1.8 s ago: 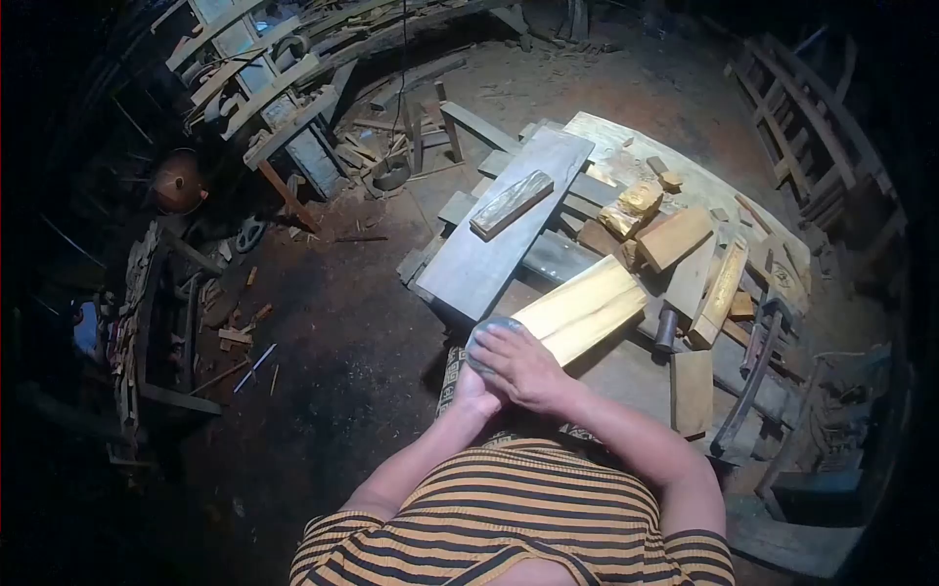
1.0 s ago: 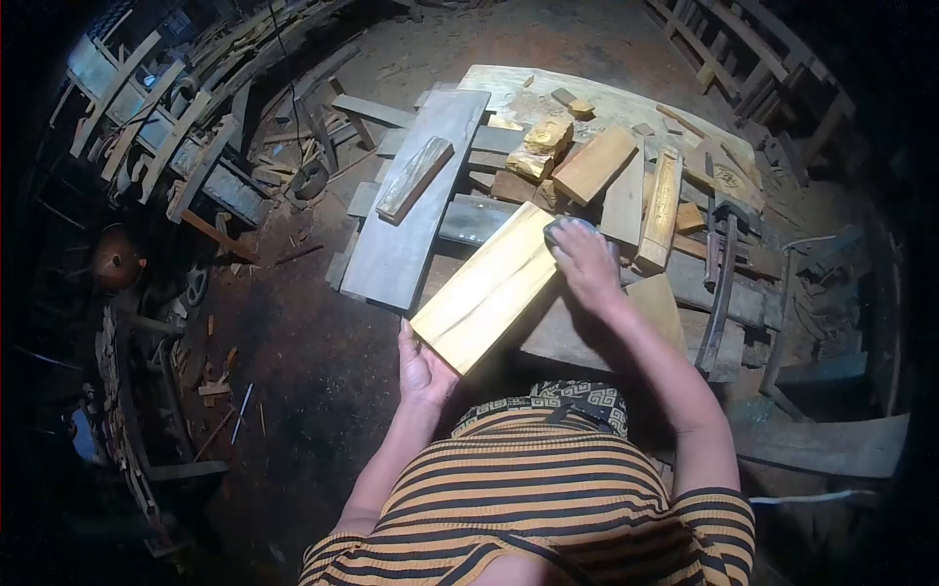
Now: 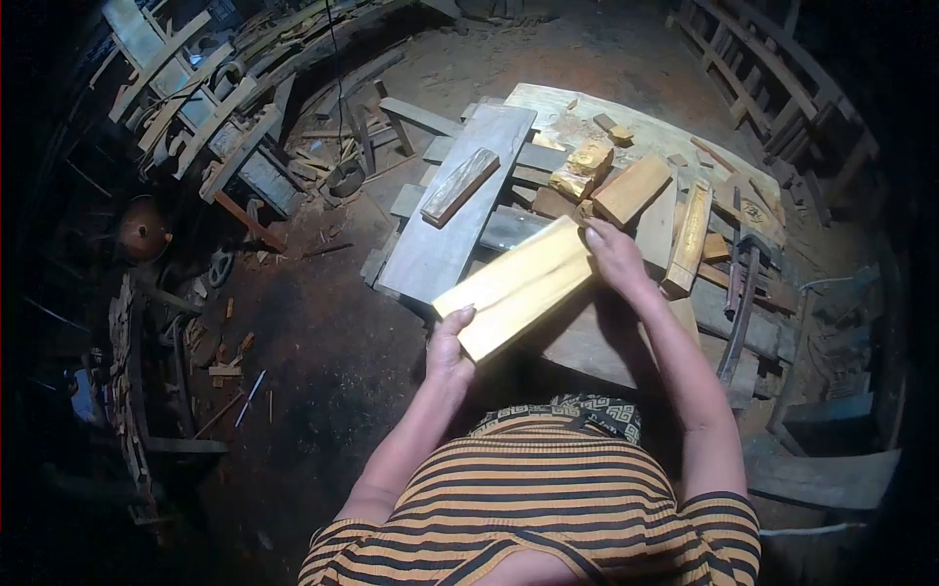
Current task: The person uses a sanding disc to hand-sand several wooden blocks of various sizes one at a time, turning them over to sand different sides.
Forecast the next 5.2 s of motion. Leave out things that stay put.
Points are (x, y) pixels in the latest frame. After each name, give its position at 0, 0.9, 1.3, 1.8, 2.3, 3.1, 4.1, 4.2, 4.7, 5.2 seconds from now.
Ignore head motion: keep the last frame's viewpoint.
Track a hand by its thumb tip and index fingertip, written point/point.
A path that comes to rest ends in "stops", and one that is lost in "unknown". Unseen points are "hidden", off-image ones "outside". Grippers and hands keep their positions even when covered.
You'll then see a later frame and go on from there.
round grey-blue sanding disc: (594, 231) (545, 220) (555, 214) (565, 265) (459, 362) (559, 255) (604, 264) (619, 278) (572, 314) (571, 313)
large thick pale yellow wooden block: (518, 289) (493, 288) (500, 294) (505, 309) (511, 308) (498, 316) (501, 306) (482, 292) (447, 263) (456, 246)
left hand: (467, 310)/(467, 299) (476, 340)/(450, 302) (477, 349)/(456, 307) (479, 358)/(409, 298) (422, 339)/(444, 320) (423, 334)/(449, 319) (431, 328)/(437, 315) (408, 317)/(419, 306) (385, 287)/(395, 280) (395, 267)/(400, 266)
right hand: (586, 235)/(581, 224) (537, 237)/(527, 217) (552, 228)/(541, 212) (555, 283)/(550, 258) (467, 393)/(444, 372) (549, 267)/(545, 250) (605, 275)/(600, 253) (608, 301)/(604, 275) (563, 340)/(558, 312) (561, 338)/(558, 310)

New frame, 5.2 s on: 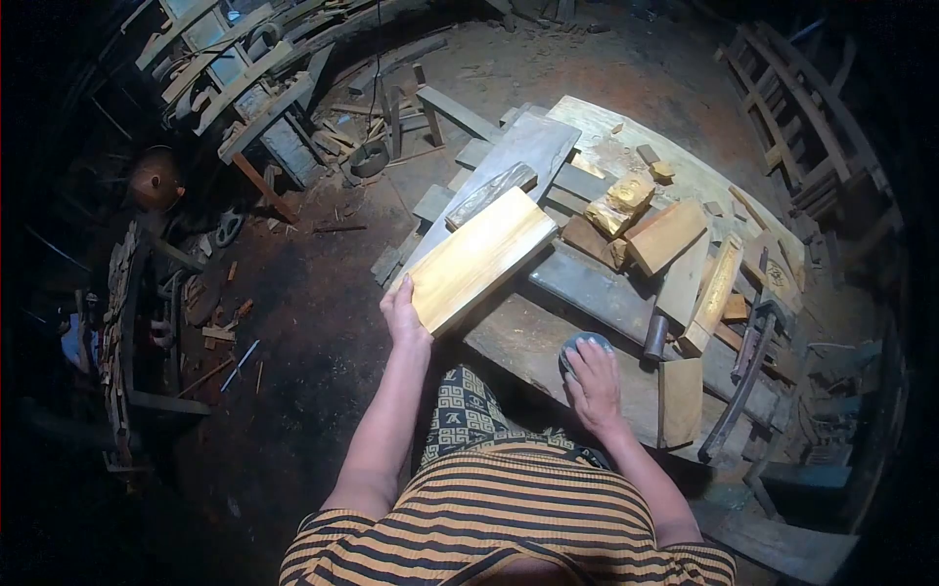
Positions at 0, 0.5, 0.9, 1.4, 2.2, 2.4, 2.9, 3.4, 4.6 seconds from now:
round grey-blue sanding disc: (585, 357) (586, 357) (587, 357) (589, 359) (596, 362) (595, 367) (540, 351) (520, 344) (529, 341)
large thick pale yellow wooden block: (477, 261) (488, 252) (506, 226) (525, 196) (512, 208) stops
medium tan wooden block with grey underside: (665, 236) (665, 236) (665, 236) (665, 236) (671, 231) (650, 226) (547, 317) (555, 315) (559, 309)
left hand: (411, 276)/(416, 274) (468, 322)/(444, 252) (493, 291)/(463, 226) (523, 249)/(487, 192) (655, 244)/(640, 243) (612, 249)/(607, 239) (499, 345)/(499, 336) (484, 322)/(515, 309) (486, 323)/(520, 308)

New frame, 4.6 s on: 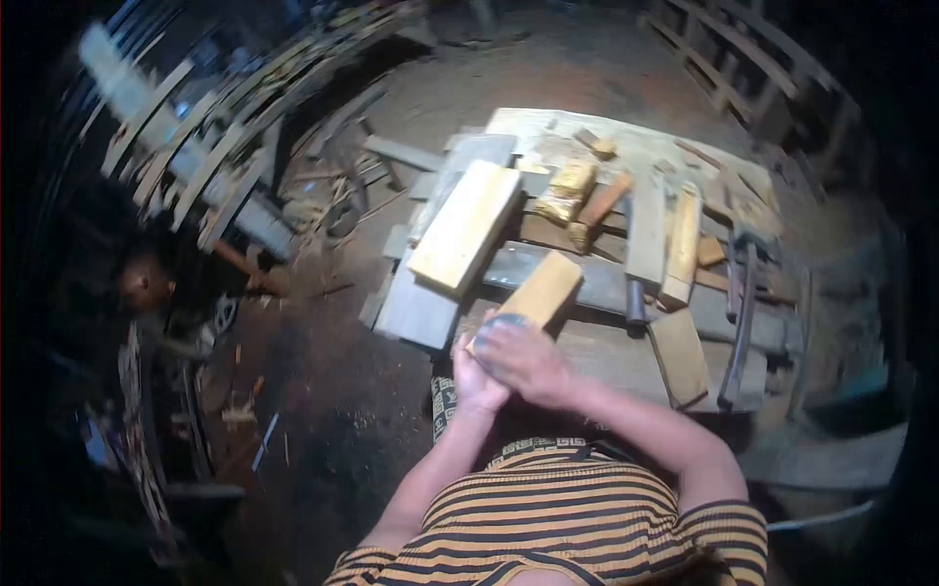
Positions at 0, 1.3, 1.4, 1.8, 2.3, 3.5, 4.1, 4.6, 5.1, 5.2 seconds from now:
round grey-blue sanding disc: (503, 337) (550, 275) (492, 323) (575, 278) (556, 284) (514, 360) (544, 320) (520, 350) (532, 338) (514, 357)
medium tan wooden block with grey underside: (531, 303) (519, 323) (532, 304) (524, 314) (526, 317) (531, 311) (548, 313) (551, 312) (524, 311) (525, 305)
left hand: (464, 333)/(492, 311) (467, 333)/(498, 309) (461, 337)/(487, 313) (471, 335)/(497, 312) (470, 337)/(499, 315) (451, 343)/(505, 335) (527, 378)/(526, 347) (528, 379)/(525, 357) (482, 342)/(495, 331) (478, 342)/(491, 339)
right hand: (501, 373)/(485, 349) (531, 279)/(525, 272) (490, 352)/(484, 344) (564, 292)/(563, 278) (536, 301)/(533, 281) (514, 385)/(499, 360) (535, 352)/(524, 335) (519, 383)/(503, 363) (521, 367)/(504, 343) (506, 395)/(487, 374)

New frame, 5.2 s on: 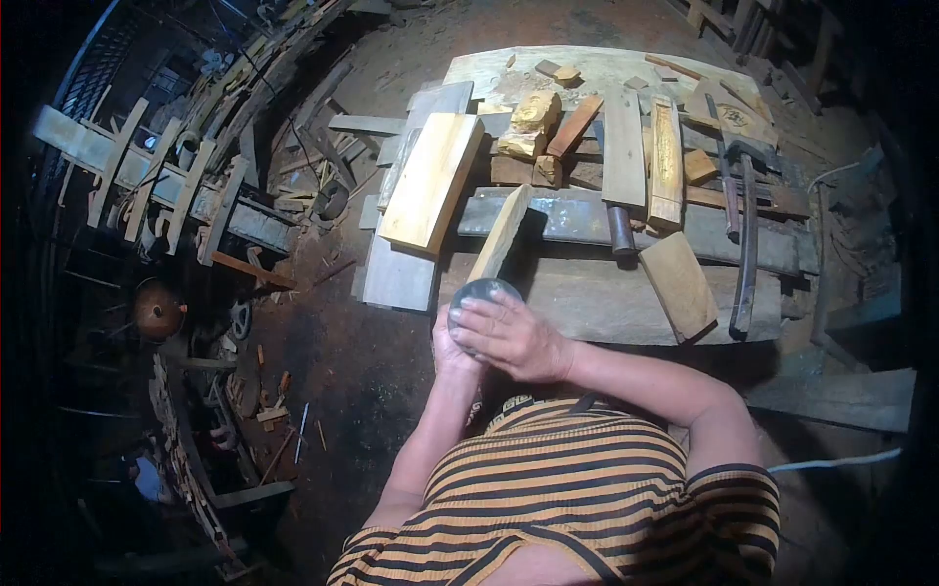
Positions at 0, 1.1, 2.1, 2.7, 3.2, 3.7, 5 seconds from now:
round grey-blue sanding disc: (484, 311) (531, 246) (528, 247) (582, 201) (596, 199) (510, 279) (439, 325)
medium tan wooden block with grey underside: (496, 252) (503, 269) (503, 269) (526, 251) (478, 272) (451, 288) (440, 352)
left hand: (453, 298)/(466, 294) (485, 344)/(476, 282) (557, 419)/(607, 383) (534, 292)/(505, 236) (496, 291)/(469, 220) (463, 298)/(446, 269) (414, 363)/(419, 323)
right hand: (483, 351)/(458, 333) (520, 280)/(511, 253) (521, 281)/(513, 248) (583, 216)/(575, 190) (603, 185)/(586, 187) (511, 298)/(500, 275) (445, 346)/(424, 327)

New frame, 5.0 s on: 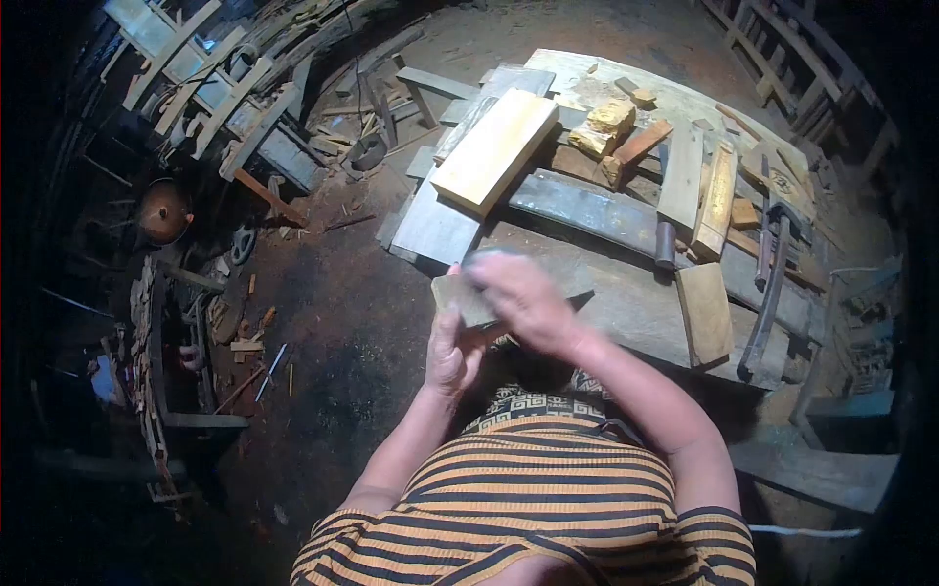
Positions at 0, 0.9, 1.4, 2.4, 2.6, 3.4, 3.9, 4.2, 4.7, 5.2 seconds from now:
round grey-blue sanding disc: (490, 274) (602, 259) (622, 284) (607, 282) (608, 284) (601, 289) (615, 288) (594, 268) (580, 231) (524, 240)
medium tan wooden block with grey underside: (481, 302) (525, 304) (419, 251) (444, 222) stops
thin grey-beige wooden plank: (681, 174) (681, 174) (681, 174) (681, 174) (681, 174) (687, 164) (574, 228) (549, 249) stops
left hand: (451, 307)/(460, 272) (488, 341)/(481, 300) (345, 295)/(366, 276) (457, 242)/(489, 253) (563, 268)/(558, 278) (671, 178)/(662, 181) (480, 235)/(481, 242) (450, 256)/(475, 252) (443, 262)/(482, 246) (426, 264)/(480, 242)
right hand: (490, 297)/(473, 272) (599, 264)/(594, 245) (624, 281)/(615, 263) (601, 300)/(600, 279) (596, 305)/(599, 281) (597, 317)/(595, 298) (601, 298)/(602, 276) (584, 287)/(582, 254) (572, 237)/(562, 222) (523, 258)/(512, 242)

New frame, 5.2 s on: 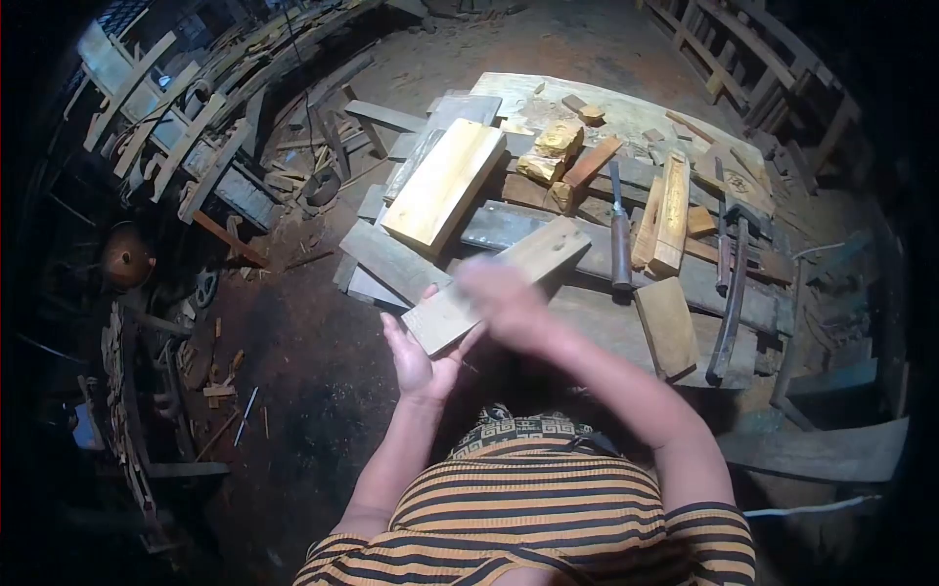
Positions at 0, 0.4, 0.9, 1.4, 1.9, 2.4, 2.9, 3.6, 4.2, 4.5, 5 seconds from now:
round grey-blue sanding disc: (477, 281) (452, 307) (519, 267) (546, 248) (564, 227) (565, 243) (523, 261) (594, 216) (568, 256) (437, 343) (558, 257)
thin grey-beige wooden plank: (496, 286) (498, 284) (497, 287) (497, 284) (495, 290) (497, 287) (500, 287) (496, 270) (485, 307) (508, 298) (493, 310)
left hand: (382, 314)/(433, 287) (387, 316)/(432, 291) (394, 312)/(437, 288) (394, 313)/(441, 288) (422, 316)/(441, 295) (407, 315)/(439, 295) (430, 315)/(441, 297) (437, 311)/(437, 279) (450, 374)/(398, 292) (454, 373)/(419, 309) (458, 374)/(423, 317)
right hand: (477, 300)/(465, 284) (443, 334)/(430, 313) (510, 274)/(505, 262) (534, 253)/(528, 238) (546, 235)/(544, 217) (549, 253)/(548, 236) (509, 275)/(502, 256) (585, 215)/(579, 201) (554, 269)/(552, 247) (430, 384)/(408, 353) (541, 270)/(536, 259)

